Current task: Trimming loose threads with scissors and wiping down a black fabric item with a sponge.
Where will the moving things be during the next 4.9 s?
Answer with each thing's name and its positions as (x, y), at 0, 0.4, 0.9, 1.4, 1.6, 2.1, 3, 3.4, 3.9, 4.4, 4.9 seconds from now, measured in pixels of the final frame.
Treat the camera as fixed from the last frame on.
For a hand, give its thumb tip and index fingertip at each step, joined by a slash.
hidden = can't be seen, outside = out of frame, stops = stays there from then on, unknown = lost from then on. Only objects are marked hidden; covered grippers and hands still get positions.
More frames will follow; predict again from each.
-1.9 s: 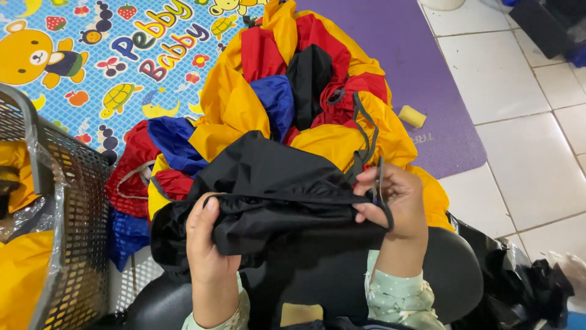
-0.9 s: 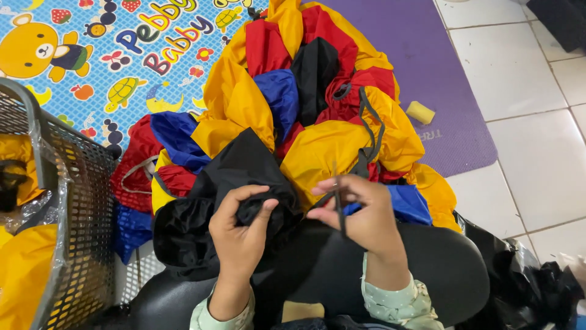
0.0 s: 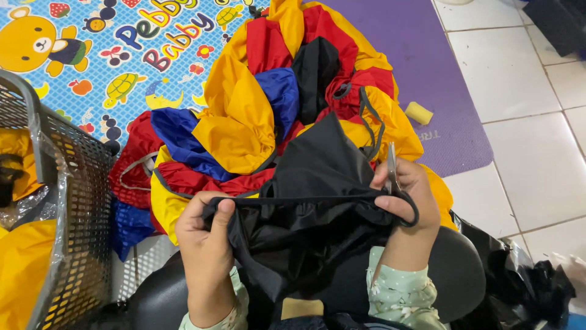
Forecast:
black fabric cover: (307, 202) (317, 182) (316, 171) (317, 184) (322, 184) (309, 189) (313, 194) (303, 189) (300, 185) stops
black-handled scissors: (395, 182) (415, 173) (432, 185) (417, 168) (408, 171) (350, 198) (359, 232) (385, 190) (345, 233) (340, 232) (335, 228)
left hand: (230, 200)/(231, 206) (221, 218)/(232, 215) (184, 220)/(204, 255) (218, 184)/(223, 206) (259, 217)/(260, 176) (298, 209)/(302, 200) (306, 221)/(299, 218) (295, 215)/(297, 219) (295, 214)/(297, 216) (297, 217)/(300, 216) (294, 213)/(296, 209)
right hand: (377, 198)/(378, 182) (380, 176)/(401, 165) (399, 179)/(429, 174) (381, 155)/(409, 157) (383, 164)/(399, 160) (324, 199)/(337, 187) (335, 265)/(337, 208) (342, 212)/(356, 181) (324, 264)/(350, 225) (323, 254)/(353, 231) (319, 242)/(356, 234)

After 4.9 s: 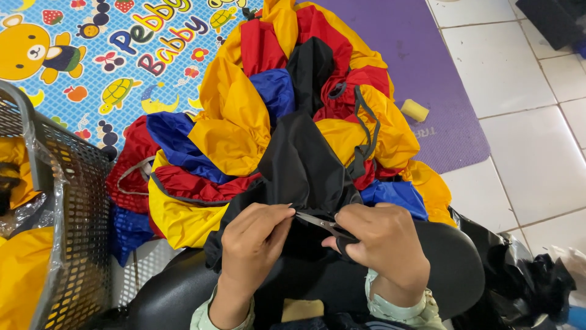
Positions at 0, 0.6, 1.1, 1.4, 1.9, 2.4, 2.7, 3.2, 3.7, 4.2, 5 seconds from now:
black fabric cover: (295, 185) (293, 186) (292, 186) (292, 184) (294, 194) (291, 197) (252, 191) (236, 192) (234, 194) (235, 194) (240, 193)
black-handled scissors: (331, 228) (329, 226) (337, 214) (335, 208) (351, 206) (355, 196) (348, 239) (318, 227) (323, 222) stops
left hand: (290, 214)/(291, 211) (289, 215)/(290, 210) (292, 216)/(291, 215) (313, 222)/(299, 208) (282, 214)/(275, 243) (271, 236)/(280, 250) (257, 238)/(278, 237) (287, 219)/(305, 227) (291, 214)/(288, 207) (294, 215)/(296, 209) (297, 212)/(297, 207)
right hand: (316, 243)/(353, 234) (317, 236)/(345, 230) (313, 225)/(331, 205) (316, 212)/(325, 203) (326, 208)/(337, 198) (324, 199)/(346, 188) (310, 268)/(338, 218) (288, 244)/(319, 216) (298, 240)/(328, 214) (296, 233)/(331, 224) (296, 240)/(331, 223)

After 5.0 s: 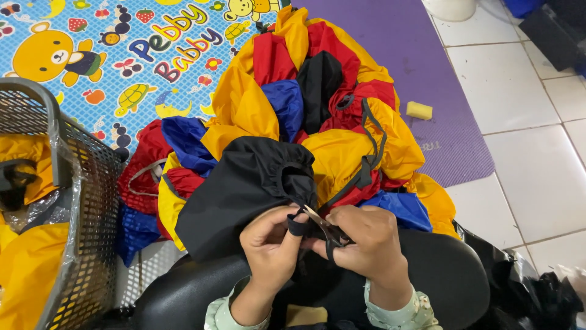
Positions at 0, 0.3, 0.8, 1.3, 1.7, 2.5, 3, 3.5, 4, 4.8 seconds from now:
black fabric cover: (249, 196) (251, 197) (253, 194) (250, 195) (252, 196) (252, 197) (252, 193) (248, 194) (248, 192) (258, 216)
black-handled scissors: (326, 227) (330, 228) (338, 227) (332, 229) (330, 230) (330, 230) (338, 227) (327, 226) (321, 226) (420, 249)
left hand: (303, 217)/(303, 212) (308, 218)/(309, 212) (305, 221)/(305, 214) (302, 220)/(300, 213) (305, 220)/(304, 213) (308, 222)/(307, 215) (302, 218)/(300, 214) (299, 218)/(297, 209) (293, 213)/(291, 208) (297, 242)/(295, 235)
right hand: (301, 244)/(335, 230) (306, 243)/(338, 232) (309, 255)/(339, 220) (308, 248)/(336, 224) (306, 243)/(341, 233) (304, 246)/(340, 233) (311, 262)/(341, 225) (305, 246)/(337, 226) (299, 239)/(334, 230) (372, 249)/(425, 228)

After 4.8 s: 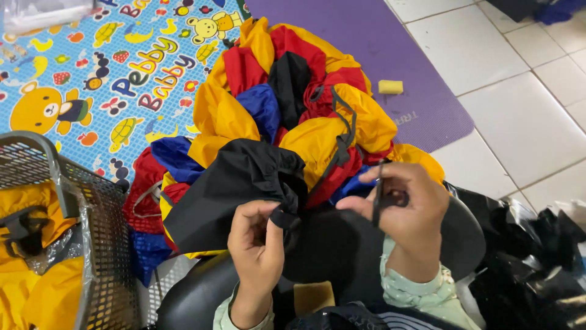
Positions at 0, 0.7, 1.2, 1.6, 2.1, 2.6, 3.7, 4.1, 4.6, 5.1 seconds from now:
black fabric cover: (238, 197) (257, 281) (242, 320) (255, 316) (244, 314) (251, 320) (332, 224) (338, 271) (352, 265) (334, 282)
black-handled scissors: (380, 194) (432, 304) hidden hidden hidden hidden hidden hidden hidden hidden
tan-yellow sponge: (314, 296) (314, 296) (314, 296) (314, 296) (305, 298) (346, 161) (518, 184) (508, 239) (502, 267) (508, 247)
left hand: (276, 213)/(275, 208) (314, 320)/(323, 307) outside outside outside outside outside outside (215, 324)/(202, 306) (159, 329)/(170, 319)
right hand: (342, 205)/(380, 176) (430, 308)/(448, 297) (412, 298)/(419, 306) (459, 281)/(457, 278) (316, 312)/(306, 311) (342, 162)/(348, 152) (497, 177)/(497, 174) (511, 231)/(510, 234) (484, 245)/(487, 241) (487, 247)/(488, 232)

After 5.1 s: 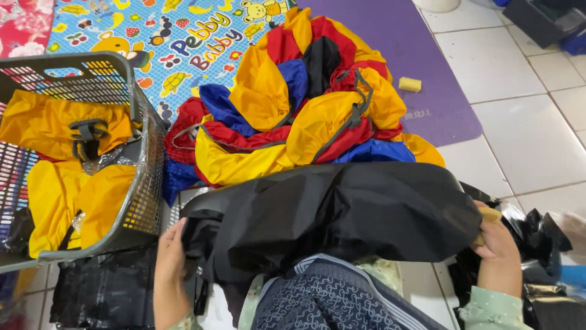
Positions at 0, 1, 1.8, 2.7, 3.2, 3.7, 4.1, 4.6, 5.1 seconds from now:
black fabric cover: (330, 215) (321, 208) (322, 203) (326, 201) (331, 202) (316, 199) (314, 200) (315, 199) (316, 209)
tan-yellow sponge: (487, 218) hidden (395, 240) (479, 194) (467, 197) (404, 176) (319, 173) (255, 151) (298, 166)
left hand: (183, 220)/(191, 218) (193, 227)/(191, 227) (277, 242)/(287, 233) (288, 211)/(300, 201) (293, 234)/(284, 215) (295, 256)/(296, 245) (292, 252)/(293, 243) (280, 264)/(283, 259) (267, 290)/(272, 276)
right hand: (468, 213)/(471, 202) (448, 199)/(447, 199) (382, 228)/(382, 224) (469, 193)/(491, 184) (465, 196)/(473, 189) (401, 176)/(414, 185) (324, 169)/(325, 174) (254, 159)/(251, 160) (259, 158)/(265, 160)

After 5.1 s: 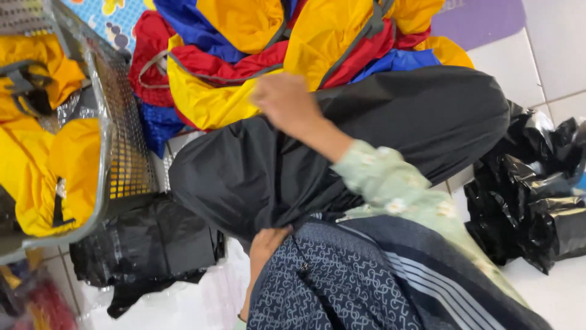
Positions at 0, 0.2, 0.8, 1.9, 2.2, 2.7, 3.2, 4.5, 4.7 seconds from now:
black fabric cover: (330, 151) (330, 150) (327, 160) (332, 161) (350, 159) (364, 155) (368, 144) (346, 147) (352, 138)
tan-yellow sponge: (307, 104) (329, 110) (281, 154) (454, 80) (354, 126) (465, 77) (498, 65) (456, 116) (343, 188)
left hand: (287, 241)/(290, 227) (291, 207)/(284, 191) (334, 202)/(316, 175) (330, 191)/(320, 178) (363, 166)/(351, 142) (356, 149)/(364, 141) (338, 110)/(332, 109) (320, 113)/(319, 105) (322, 110)/(321, 102)
right hand: (256, 98)/(264, 100) (327, 110)/(337, 103) (279, 161)/(285, 155) (460, 84)/(452, 89) (353, 138)/(348, 132) (470, 77)/(463, 96) (491, 67)/(491, 71) (445, 123)/(451, 124) (343, 186)/(346, 189)

